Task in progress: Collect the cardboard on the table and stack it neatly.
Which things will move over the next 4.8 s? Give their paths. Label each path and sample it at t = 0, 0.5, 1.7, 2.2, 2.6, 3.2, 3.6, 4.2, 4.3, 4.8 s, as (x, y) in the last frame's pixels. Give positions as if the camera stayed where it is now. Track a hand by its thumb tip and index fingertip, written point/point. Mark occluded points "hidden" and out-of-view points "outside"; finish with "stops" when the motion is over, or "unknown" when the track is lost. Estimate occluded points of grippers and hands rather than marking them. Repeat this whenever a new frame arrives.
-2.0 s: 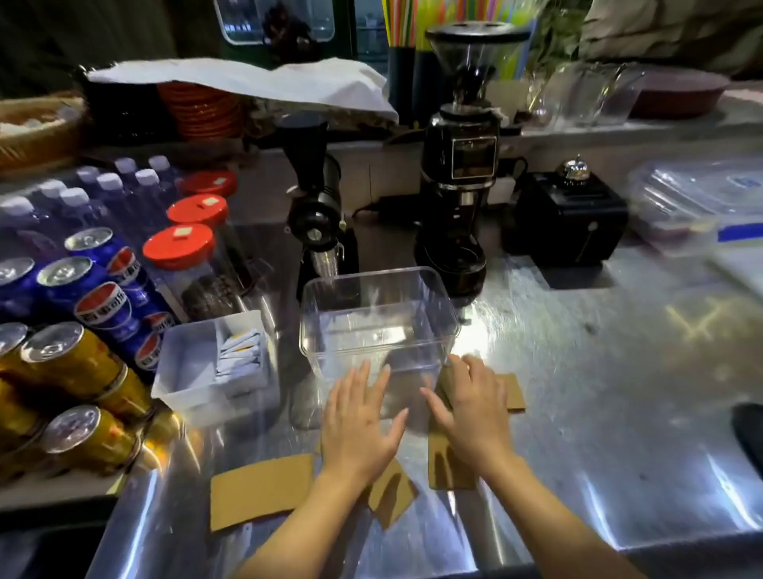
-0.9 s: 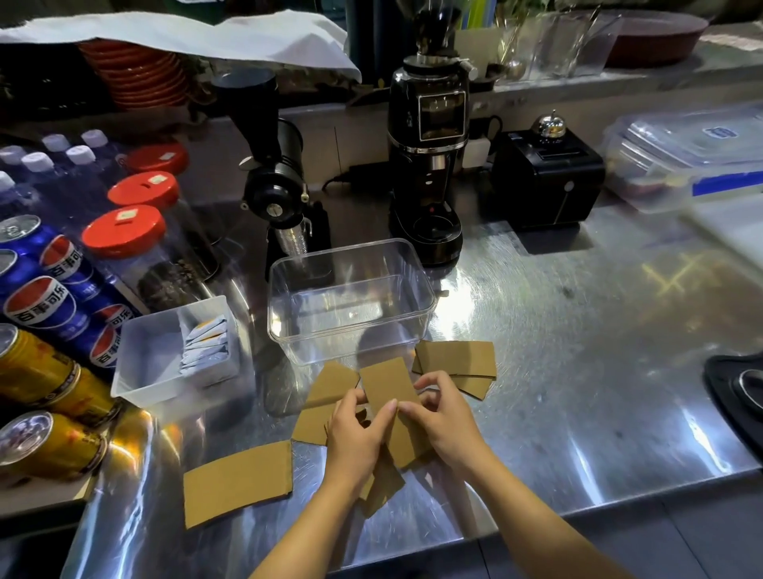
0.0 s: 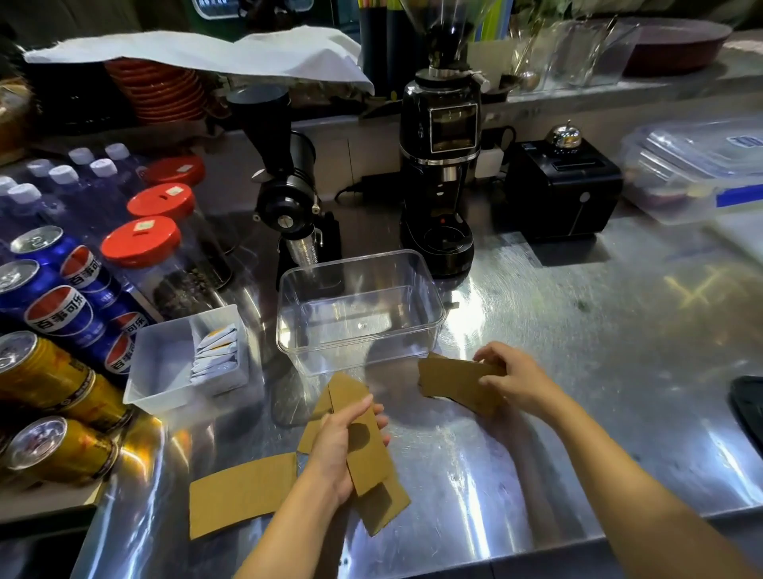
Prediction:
brown cardboard sleeve: (361, 436) (386, 445) (373, 458) (375, 484) (345, 476) (283, 478) (295, 470) (291, 475) (277, 480) (251, 478)
brown cardboard sleeve: (460, 380) (418, 413) (386, 415) (353, 412) (321, 462) hidden hidden hidden hidden hidden
brown cardboard sleeve: (381, 503) (381, 503) (381, 503) (381, 503) (381, 503) (365, 479) (375, 440) (282, 465) (266, 470) (242, 471)
brown cardboard sleeve: (327, 400) (327, 400) (327, 400) (327, 400) (327, 400) (327, 400) (327, 400) (338, 396) (339, 397) (336, 418)
left hand: (378, 401)/(386, 411) (420, 417)/(423, 404) (405, 437)/(394, 405) (387, 422)/(414, 416) (333, 415)/(409, 436) (283, 412)/(299, 423) (297, 402)/(312, 413) (306, 431)/(308, 396) (288, 428)/(291, 403) (257, 419)/(278, 408)
right hand: (478, 379)/(474, 362) (400, 380)/(408, 361) (415, 408)/(408, 402) (422, 386)/(412, 383) (393, 406)/(390, 405) (370, 485)/(357, 422) (375, 394)/(383, 387) (345, 403)/(361, 388) (339, 418)/(365, 379) (334, 412)/(353, 394)

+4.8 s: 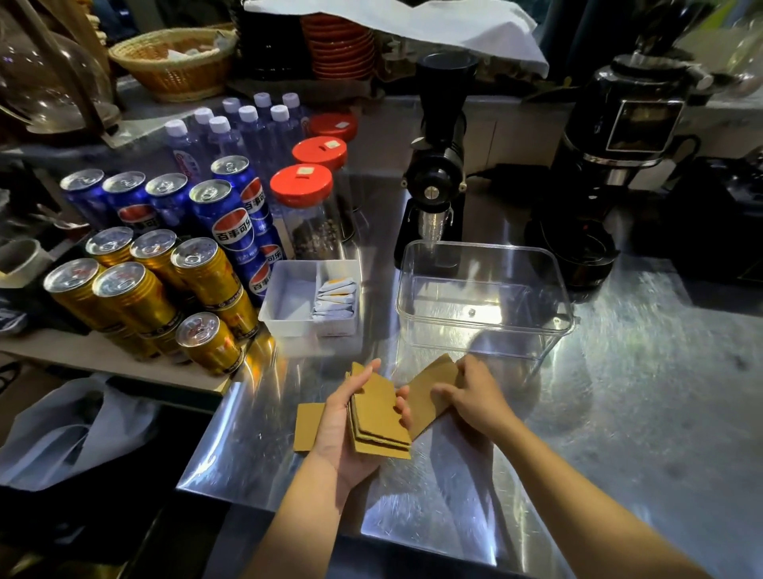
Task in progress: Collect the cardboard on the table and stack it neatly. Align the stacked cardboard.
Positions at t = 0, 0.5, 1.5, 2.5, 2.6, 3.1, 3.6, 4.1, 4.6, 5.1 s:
brown cardboard sleeve: (379, 418) (427, 424) (496, 399) (493, 405) (492, 405) (488, 402) (477, 372) (341, 410) (349, 424) (464, 402)
brown cardboard sleeve: (429, 392) (470, 407) hidden hidden hidden hidden hidden hidden hidden hidden
small pile of cardboard sleeves: (311, 427) (311, 427) (311, 427) (311, 427) (311, 427) (311, 427) (311, 427) (311, 427) (349, 449) hidden
left hand: (381, 368)/(396, 365) (443, 372)/(456, 367) (470, 407)/(466, 392) (465, 377)/(472, 391) (471, 377)/(472, 389) (459, 405)/(462, 388) (437, 367)/(436, 339) (304, 405)/(309, 394) (337, 430)/(326, 429) (448, 422)/(437, 388)
right hand: (430, 386)/(450, 375) (481, 366)/(488, 357) (517, 406)/(530, 391) (525, 384)/(520, 399) (524, 386)/(519, 399) (516, 389)/(517, 378) (515, 380)/(514, 359) (376, 402)/(378, 382) (366, 422)/(388, 420) (491, 422)/(491, 394)

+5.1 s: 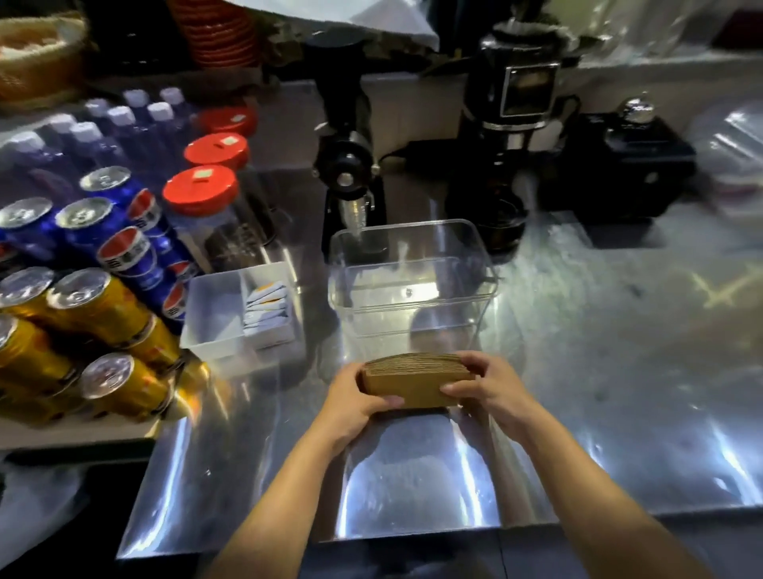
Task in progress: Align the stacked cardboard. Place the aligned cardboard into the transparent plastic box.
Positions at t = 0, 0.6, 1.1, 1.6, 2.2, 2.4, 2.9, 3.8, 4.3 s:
brown cardboard sleeve: (415, 382) (443, 381) (434, 377) (432, 382) (438, 383) (437, 385) (420, 263) (397, 266) (399, 267)
left hand: (402, 405)/(387, 375) (425, 353)/(419, 335) (398, 348)/(417, 346) (415, 381)/(404, 358) (408, 401)/(406, 367) (404, 401)/(404, 369) (385, 273)/(380, 244) (376, 266)/(373, 270) (375, 266)/(374, 263)
right hand: (442, 395)/(438, 368) (465, 353)/(468, 363) (463, 346)/(451, 358) (465, 356)/(456, 371) (459, 391)/(470, 351) (470, 402)/(467, 365) (459, 271)/(459, 243) (421, 266)/(423, 272) (422, 262)/(425, 270)

